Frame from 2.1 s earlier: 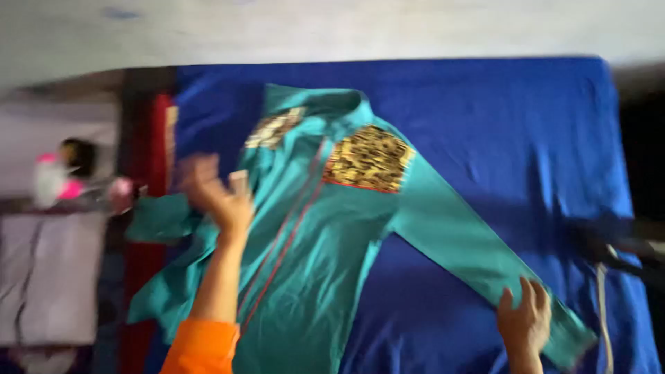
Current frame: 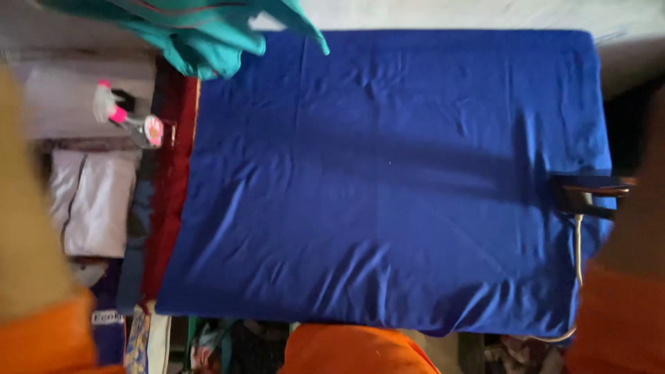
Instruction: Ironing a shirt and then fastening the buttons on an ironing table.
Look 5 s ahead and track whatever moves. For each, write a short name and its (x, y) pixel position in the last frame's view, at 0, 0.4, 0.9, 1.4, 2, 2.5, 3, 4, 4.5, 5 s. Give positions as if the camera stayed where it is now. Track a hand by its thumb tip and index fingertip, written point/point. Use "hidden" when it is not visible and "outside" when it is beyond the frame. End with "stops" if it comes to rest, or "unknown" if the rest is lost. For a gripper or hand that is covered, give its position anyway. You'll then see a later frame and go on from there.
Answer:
teal long-sleeved shirt: (208, 26) (281, 140) (284, 159) (286, 160) (287, 147) (289, 146) (295, 149) (296, 142) stops
corded clothes iron: (592, 194) (592, 194) (592, 194) (592, 194) (592, 194) (592, 194) (592, 194) (556, 221) (530, 246) (530, 235)
left hand: (8, 48)/(8, 27) (243, 215)/(241, 209) (256, 246)/(254, 238) (236, 224)/(218, 225) (284, 227)/(275, 222) (375, 219)/(373, 191) (493, 228)/(510, 220) (489, 245)/(506, 236) (468, 244)/(482, 214) (450, 244)/(453, 210)
right hand: (663, 81)/(641, 61) (488, 204)/(487, 195) (497, 246)/(494, 236) (501, 251)/(498, 242) (506, 261)/(511, 247) (519, 247)/(536, 253) (516, 244)/(531, 235) (556, 220)/(585, 234) (522, 230)/(539, 253) (529, 221)/(545, 242)

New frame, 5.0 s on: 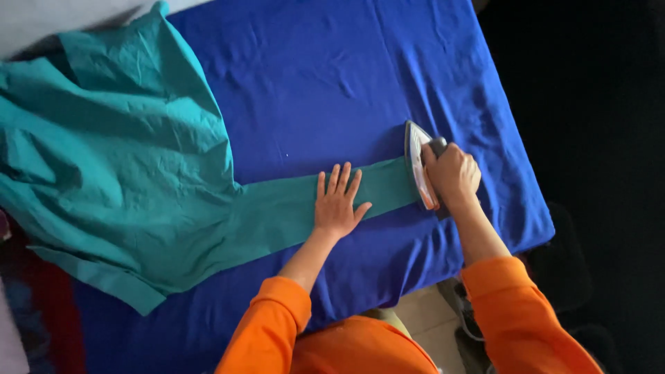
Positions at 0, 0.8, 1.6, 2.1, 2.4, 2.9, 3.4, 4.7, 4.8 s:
teal long-sleeved shirt: (161, 171) (161, 171) (161, 171) (161, 171) (170, 185) (158, 193) (162, 196) (152, 205) (153, 203)
corded clothes iron: (428, 168) (416, 179) (351, 201) (324, 206) (297, 220) (295, 213) (297, 216) (275, 244) (279, 239)
left hand: (369, 205)/(357, 172) (356, 209)/(343, 176) (275, 231)/(252, 203) (194, 297)/(166, 300) (163, 301)/(139, 323) (155, 312)/(145, 322) (145, 321)/(133, 330) (169, 285)/(170, 279) (185, 276)/(185, 273)
right hand: (425, 153)/(446, 165) (408, 163)/(428, 173) (323, 213)/(350, 202) (295, 219)/(319, 204) (270, 238)/(290, 218) (262, 236)/(287, 216) (266, 238)/(288, 217) (253, 271)/(264, 248) (255, 263)/(269, 243)

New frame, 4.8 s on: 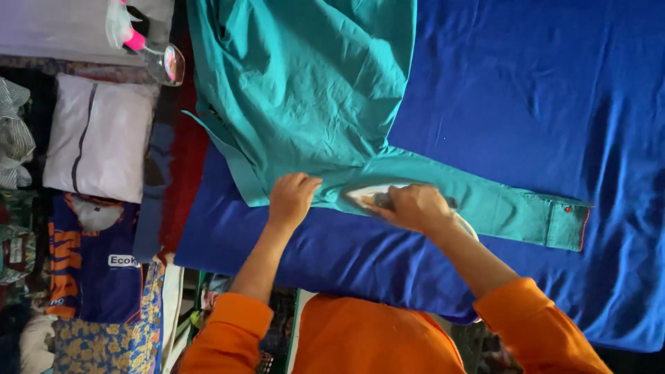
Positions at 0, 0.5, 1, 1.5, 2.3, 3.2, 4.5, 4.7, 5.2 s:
teal long-sleeved shirt: (327, 109) (326, 110) (323, 114) (325, 113) (324, 113) (327, 115) (332, 109) (336, 105) (339, 95)
corded clothes iron: (393, 203) (405, 208) (353, 211) (362, 199) (384, 202) (320, 205) (385, 201) (416, 196) (426, 194)
left hand: (318, 185)/(320, 182) (273, 202)/(277, 198) (269, 202)/(273, 200) (259, 198)/(246, 206) (263, 191)/(243, 194) (273, 194)/(244, 195) (312, 196)/(313, 185) (324, 178)/(322, 173) (387, 138)/(390, 130)
right hand: (381, 211)/(400, 201) (393, 220)/(414, 208) (337, 222)/(356, 208) (347, 208)/(366, 198) (370, 212)/(389, 202) (303, 220)/(322, 207) (374, 214)/(394, 203) (400, 206)/(423, 198) (411, 197)/(434, 195)

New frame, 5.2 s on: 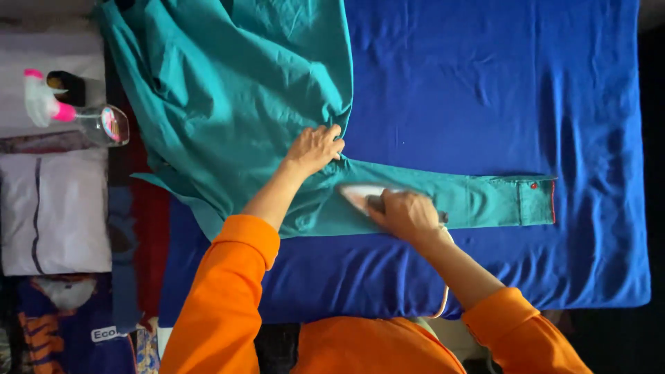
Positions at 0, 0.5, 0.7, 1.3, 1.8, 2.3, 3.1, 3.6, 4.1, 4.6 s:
corded clothes iron: (384, 206) (386, 188) (392, 187) (494, 201) (498, 198) (470, 205) (380, 205) (386, 200) (414, 198) (352, 192)
left hand: (338, 155)/(338, 147) (340, 159)/(339, 152) (346, 180)/(341, 151) (346, 181)/(340, 151) (346, 181)/(340, 152) (341, 181)/(335, 151) (327, 180)/(326, 157) (315, 205)/(317, 173) (299, 183)/(299, 164) (313, 153)/(305, 150)
right hand: (370, 212)/(392, 204) (370, 187)/(396, 190) (378, 185)/(403, 191) (495, 183)/(511, 202) (503, 181)/(520, 199) (471, 184)/(486, 202) (368, 207)/(391, 205) (376, 216)/(391, 200) (402, 199)/(428, 201) (343, 178)/(350, 202)

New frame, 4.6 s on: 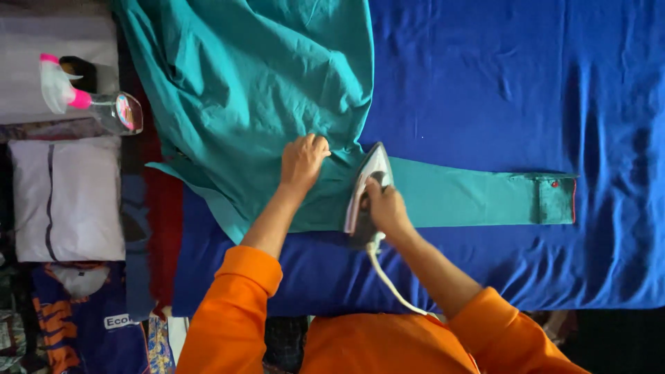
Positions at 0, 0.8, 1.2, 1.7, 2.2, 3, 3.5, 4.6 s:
corded clothes iron: (369, 195) (358, 198) (361, 193) (441, 197) (516, 203) (352, 203) (482, 199) (566, 213)
left hand: (328, 154)/(320, 151) (319, 193)/(323, 175) (319, 194)/(324, 174) (323, 195)/(330, 175) (322, 194)/(328, 175) (314, 196)/(319, 177) (317, 193)/(326, 173) (316, 192)/(324, 172)
right hand: (361, 181)/(366, 205) (356, 178)/(357, 203) (359, 181)/(371, 198) (439, 185)/(456, 200) (525, 183)/(534, 201) (347, 190)/(359, 206) (479, 186)/(497, 200) (576, 189)/(589, 204)

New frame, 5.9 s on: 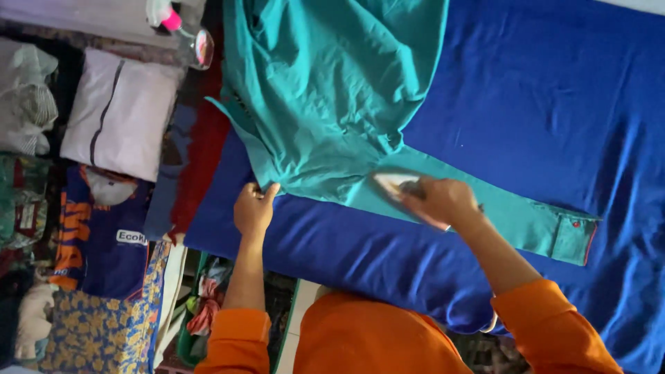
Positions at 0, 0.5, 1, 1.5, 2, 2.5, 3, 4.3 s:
teal long-sleeved shirt: (348, 109) (346, 111) (351, 112) (352, 115) (353, 116) (353, 117) (357, 115) (364, 112)
corded clothes iron: (418, 197) (412, 209) (410, 209) (412, 212) (412, 212) (411, 214) (372, 214) (377, 214)
left hand: (277, 187)/(261, 188) (277, 189)/(259, 189) (280, 199)/(264, 192) (272, 196)/(258, 200) (312, 190)/(310, 199) (298, 191)/(299, 197) (296, 192)/(296, 198) (297, 182)/(269, 186)
right hand: (400, 203)/(422, 195) (401, 221)/(415, 209) (400, 222)/(412, 208) (405, 225)/(416, 213) (403, 225)/(417, 214) (402, 226)/(415, 214) (358, 223)/(375, 211) (366, 225)/(384, 217)

